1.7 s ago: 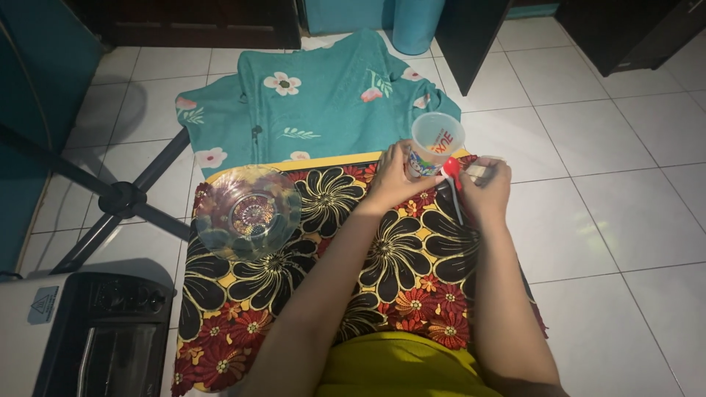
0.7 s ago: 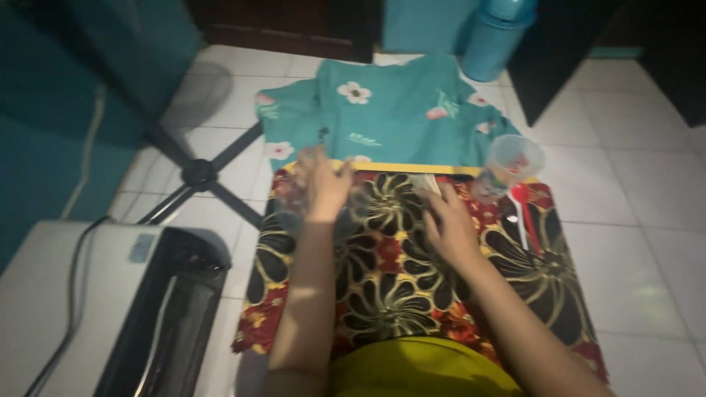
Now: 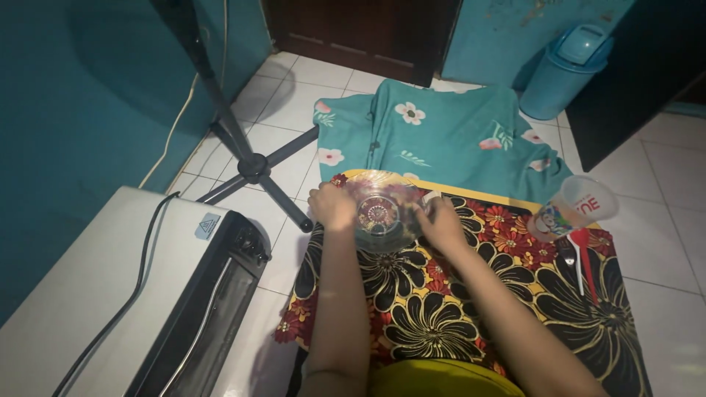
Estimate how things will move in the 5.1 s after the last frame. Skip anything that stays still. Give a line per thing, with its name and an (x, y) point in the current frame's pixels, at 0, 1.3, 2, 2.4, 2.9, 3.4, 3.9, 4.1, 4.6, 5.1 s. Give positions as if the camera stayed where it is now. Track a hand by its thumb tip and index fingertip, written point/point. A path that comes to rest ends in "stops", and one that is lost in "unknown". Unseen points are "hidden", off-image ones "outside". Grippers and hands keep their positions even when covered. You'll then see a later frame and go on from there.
clear glass plate: (377, 210) (394, 204) (389, 212) (389, 209) (384, 202) (390, 209) stops
small beige sponge: (430, 200) (392, 200) (393, 216) (389, 222) (410, 209) (380, 207) (381, 234) (393, 219) (387, 219) (390, 214)
left hand: (352, 195)/(329, 193) (359, 193)/(368, 192) (356, 194)/(371, 195) (355, 195)/(363, 193) (337, 195)/(349, 190) (352, 197)/(366, 195) (349, 195)/(361, 190) stops
right hand: (416, 208)/(429, 213) (403, 221)/(397, 205) (397, 236)/(395, 224) (398, 240)/(391, 228) (406, 233)/(400, 220) (401, 233)/(381, 210) (386, 251)/(381, 240) (395, 238)/(393, 226) (383, 239)/(385, 228) (388, 232)/(385, 220)

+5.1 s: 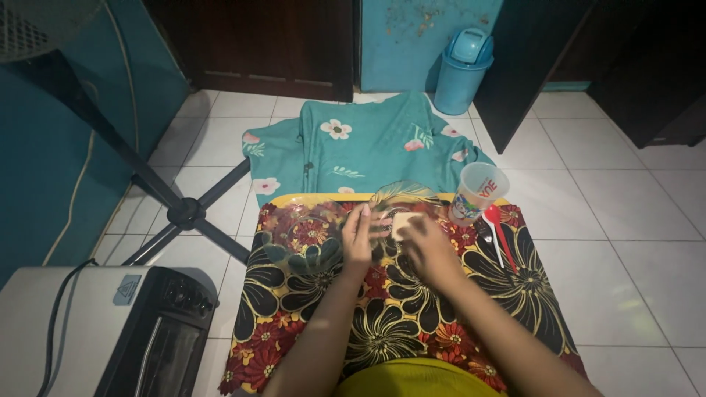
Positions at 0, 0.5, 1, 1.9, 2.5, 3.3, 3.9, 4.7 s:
small beige sponge: (406, 225) (400, 209) (392, 228) (391, 235) (413, 217) (415, 216) (425, 195) (412, 210)
right hand: (404, 242)/(401, 231) (403, 229)/(397, 213) (393, 247)/(397, 229) (392, 255)/(392, 234) (406, 238)/(410, 221) (407, 238)/(413, 219) (411, 218)/(419, 200) (403, 233)/(408, 214)

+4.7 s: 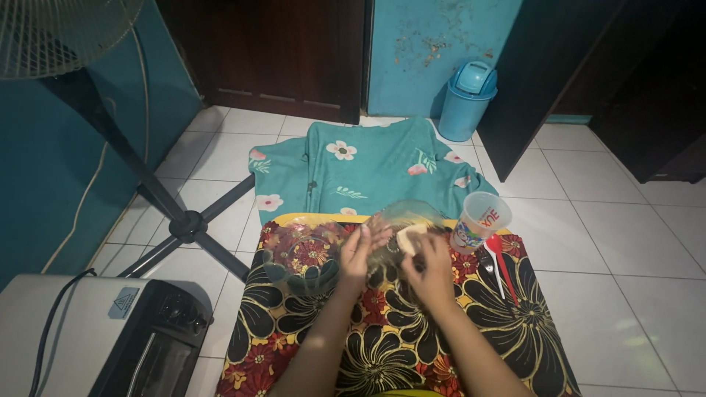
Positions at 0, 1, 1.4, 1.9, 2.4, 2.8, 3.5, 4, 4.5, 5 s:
small beige sponge: (411, 238) (411, 231) (424, 223) (393, 229) (392, 235) (385, 242) (404, 263) (431, 226) (395, 236) (395, 270)
left hand: (364, 228)/(378, 219) (360, 226)/(373, 214) (363, 227)/(380, 219) (376, 231)/(391, 230) (361, 227)/(379, 219) (354, 224)/(372, 214) (357, 227)/(372, 218) (367, 229)/(379, 223) (379, 236)/(388, 220) (365, 229)/(376, 217)
right hand: (401, 261)/(407, 241) (398, 256)/(405, 240) (413, 244)/(416, 219) (393, 255)/(395, 225) (393, 258)/(388, 235) (394, 266)/(383, 246) (401, 276)/(404, 265) (422, 238)/(427, 234) (398, 257)/(397, 240) (402, 278)/(396, 261)

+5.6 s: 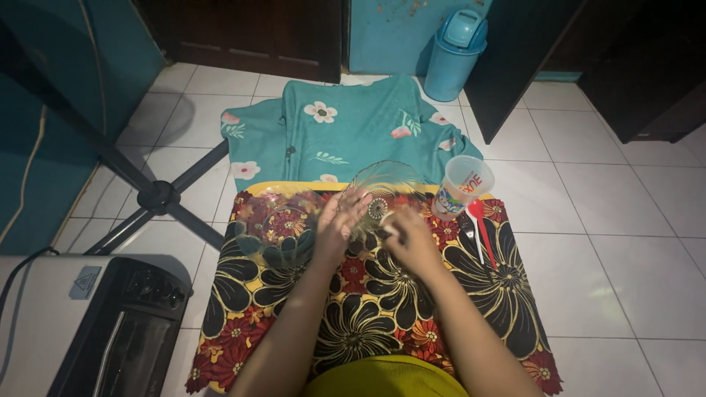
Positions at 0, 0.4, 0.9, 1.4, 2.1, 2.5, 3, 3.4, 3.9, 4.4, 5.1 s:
clear glass plate: (382, 206) (379, 209) (379, 213) (382, 217) (393, 219) (383, 212) (381, 211) (394, 215) (393, 217) (367, 207) (370, 209)
small beige sponge: (390, 224) (380, 237) (385, 236) (408, 207) (369, 215) (390, 214) (382, 216) (403, 199) (399, 202) (411, 203) (411, 199)
left hand: (353, 206)/(354, 189) (344, 199)/(353, 187) (342, 200)/(355, 189) (344, 198)/(359, 192) (354, 204)/(371, 197) (342, 201)/(359, 185) (339, 199)/(353, 186) (357, 206)/(372, 198) (360, 210)/(372, 194) (316, 197)/(333, 183) (315, 196)/(335, 186)
right hand: (388, 238)/(388, 222) (384, 251)/(384, 238) (387, 246)/(384, 238) (404, 224)/(407, 212) (383, 232)/(375, 210) (391, 232)/(389, 221) (389, 232)/(386, 219) (400, 215)/(403, 204) (396, 219)/(397, 206) (408, 224)/(409, 214) (418, 214)/(421, 205)

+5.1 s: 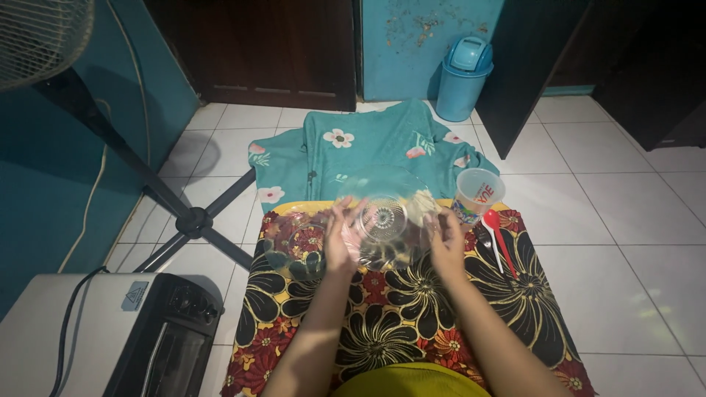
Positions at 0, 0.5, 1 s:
clear glass plate: (383, 217) (389, 223) (401, 218)
small beige sponge: (422, 207) (424, 206) (431, 234)
left hand: (331, 206)/(350, 197) (344, 208)/(362, 204) (357, 215)/(370, 196)
right hand: (429, 221)/(432, 213) (446, 209)/(427, 205) (426, 246)/(427, 223)

